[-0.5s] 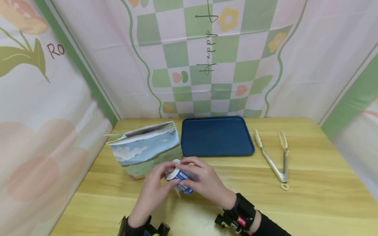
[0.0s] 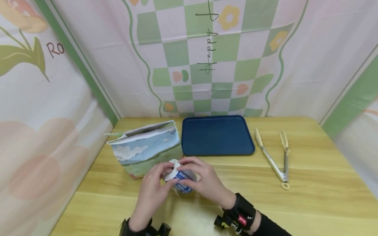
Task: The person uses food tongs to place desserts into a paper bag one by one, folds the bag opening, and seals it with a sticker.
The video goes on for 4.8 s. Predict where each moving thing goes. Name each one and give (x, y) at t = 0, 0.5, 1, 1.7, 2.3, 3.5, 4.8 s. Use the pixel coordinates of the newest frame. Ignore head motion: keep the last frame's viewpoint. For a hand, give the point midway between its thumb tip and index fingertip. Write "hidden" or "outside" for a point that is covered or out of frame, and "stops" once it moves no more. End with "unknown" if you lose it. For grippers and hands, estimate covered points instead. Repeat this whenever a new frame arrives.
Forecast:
roll of blue and white stickers: (180, 178) (179, 178) (178, 177) (178, 179) (178, 180) (157, 178) (100, 191)
small blue sticker: hidden hidden hidden hidden hidden (176, 188) (171, 145)
left hand: (181, 174) (182, 174) (180, 173) (180, 173) (179, 173) (157, 171) (98, 176)
right hand: (184, 176) (186, 176) (185, 177) (184, 171) (187, 175) (190, 190) (180, 140)

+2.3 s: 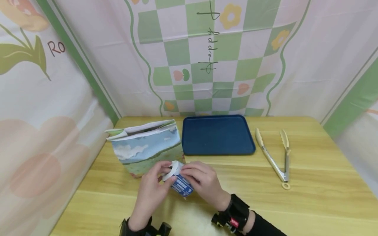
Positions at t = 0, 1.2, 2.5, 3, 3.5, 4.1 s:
roll of blue and white stickers: (178, 179) (157, 177) (101, 189) (90, 188) stops
small blue sticker: hidden (176, 188) (171, 144) (165, 141) (171, 146) (153, 150)
left hand: (180, 172) (157, 170) (99, 175) (118, 140) (132, 148) (141, 150)
right hand: (187, 174) (190, 190) (181, 139) (171, 134) (176, 138) (157, 143)

